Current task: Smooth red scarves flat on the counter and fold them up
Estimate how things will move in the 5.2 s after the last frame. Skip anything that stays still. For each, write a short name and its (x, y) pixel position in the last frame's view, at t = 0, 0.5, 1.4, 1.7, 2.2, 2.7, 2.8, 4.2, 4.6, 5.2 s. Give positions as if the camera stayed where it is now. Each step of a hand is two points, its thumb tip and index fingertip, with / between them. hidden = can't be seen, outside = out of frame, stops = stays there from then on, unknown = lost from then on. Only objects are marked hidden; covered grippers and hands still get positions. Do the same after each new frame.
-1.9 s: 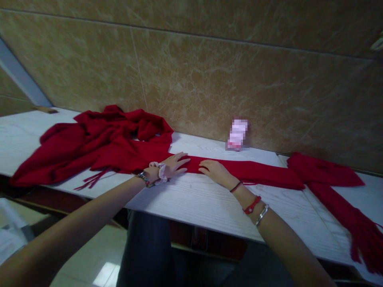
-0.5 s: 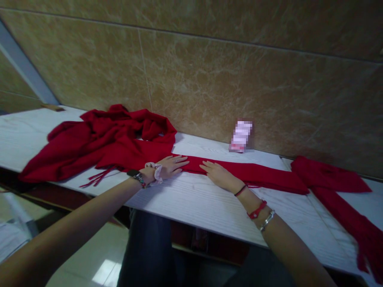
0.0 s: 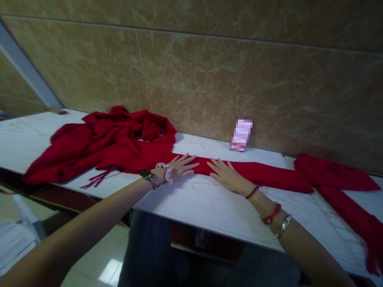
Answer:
red fringed scarf: (202, 166) (207, 167) (214, 167) (209, 167) (214, 167) (206, 166) (206, 165) (208, 166) (208, 166) (205, 167)
left hand: (191, 172)/(198, 164) (200, 166)/(205, 160) unknown

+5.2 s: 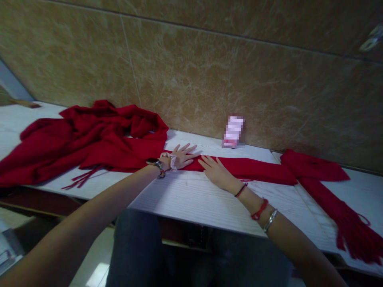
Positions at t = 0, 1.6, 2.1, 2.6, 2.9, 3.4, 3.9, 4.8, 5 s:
red fringed scarf: (197, 164) (197, 162) (212, 148) (220, 158) (250, 166) (227, 162) (198, 155) (213, 152) (218, 156)
right hand: (208, 171)/(200, 163) (202, 164)/(202, 165) (235, 147)/(232, 145) (292, 171)/(283, 162) (292, 171)/(282, 161) (286, 174)/(274, 165) (231, 165)/(224, 158) (237, 143)/(226, 135) (240, 151)/(231, 144)

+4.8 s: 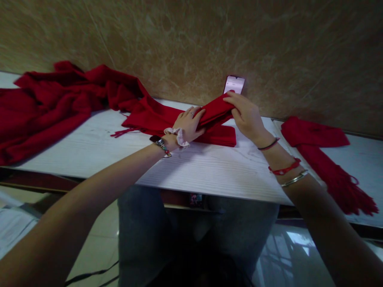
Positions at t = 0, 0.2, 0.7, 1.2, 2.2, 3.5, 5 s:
red fringed scarf: (206, 121) (211, 126) (213, 119) (205, 129) (210, 132) (206, 131) (205, 134)
left hand: (204, 129)/(205, 110) (206, 132)/(208, 114) (203, 123)/(210, 103) (191, 134)/(201, 120) unknown
right hand: (234, 109)/(221, 99) (237, 119)/(226, 111) (236, 100)/(225, 94) (236, 135)/(227, 130) (234, 135)/(225, 130) (234, 137)/(224, 130) (217, 136)/(214, 127)

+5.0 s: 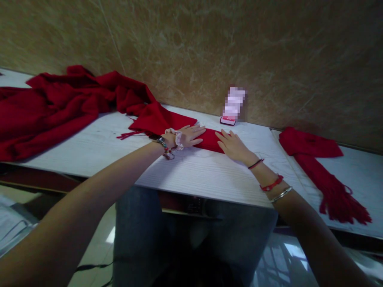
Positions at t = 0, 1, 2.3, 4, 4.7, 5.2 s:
red fringed scarf: (206, 140) (209, 139) (206, 138) (208, 136) (192, 137) (192, 140)
right hand: (218, 142)/(216, 133) (230, 132)/(226, 123) (222, 150)/(216, 139) (224, 149)/(221, 136) (231, 144)/(225, 137) (230, 144)/(224, 139)

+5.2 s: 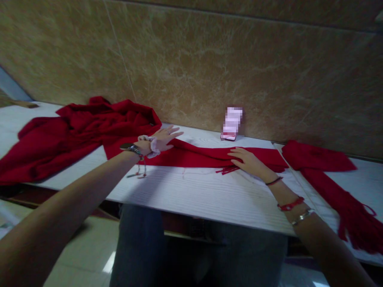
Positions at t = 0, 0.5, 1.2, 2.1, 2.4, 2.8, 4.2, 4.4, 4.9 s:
red fringed scarf: (194, 156) (205, 158) (216, 156) (229, 156) (229, 154) (227, 150) (244, 157) (239, 156) (235, 154)
left hand: (172, 146)/(180, 134) (182, 163)/(185, 158) (193, 158)/(205, 152) (222, 167)/(222, 160) (215, 154)/(218, 154) (210, 146)/(218, 143) (236, 155)/(238, 149) (228, 150)/(240, 145) (220, 152)/(231, 148)
right hand: (232, 160)/(226, 155) (239, 159)/(230, 158) (248, 162)/(239, 155) (254, 164)/(246, 159) (253, 164)/(245, 156) (252, 164)/(244, 155) (254, 162)/(248, 151) (252, 164)/(244, 154) (249, 164)/(242, 155)

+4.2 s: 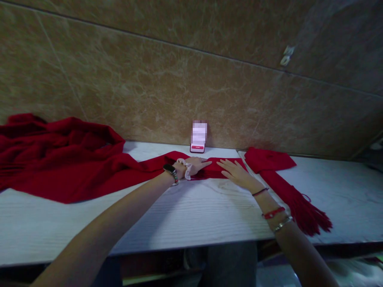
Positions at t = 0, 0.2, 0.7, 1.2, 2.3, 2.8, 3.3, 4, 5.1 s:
red fringed scarf: (213, 169) (208, 169) (205, 168) (205, 169) (207, 168) (207, 169) (204, 167) (205, 167) (208, 167)
left hand: (206, 168)/(207, 162) (197, 164)/(208, 158) (190, 168)/(201, 161) (189, 173)/(201, 163) (200, 177)/(202, 164) (203, 178)/(204, 163) (195, 173)/(200, 166) (196, 172)/(199, 169) (204, 173)/(202, 168)
right hand: (222, 173)/(216, 163) (220, 175)/(212, 166) (218, 176)/(211, 168) (213, 168)/(209, 161) (215, 169)/(210, 161) (212, 170)/(207, 162) (211, 174)/(205, 168) (222, 173)/(208, 166) (217, 170)/(209, 166)

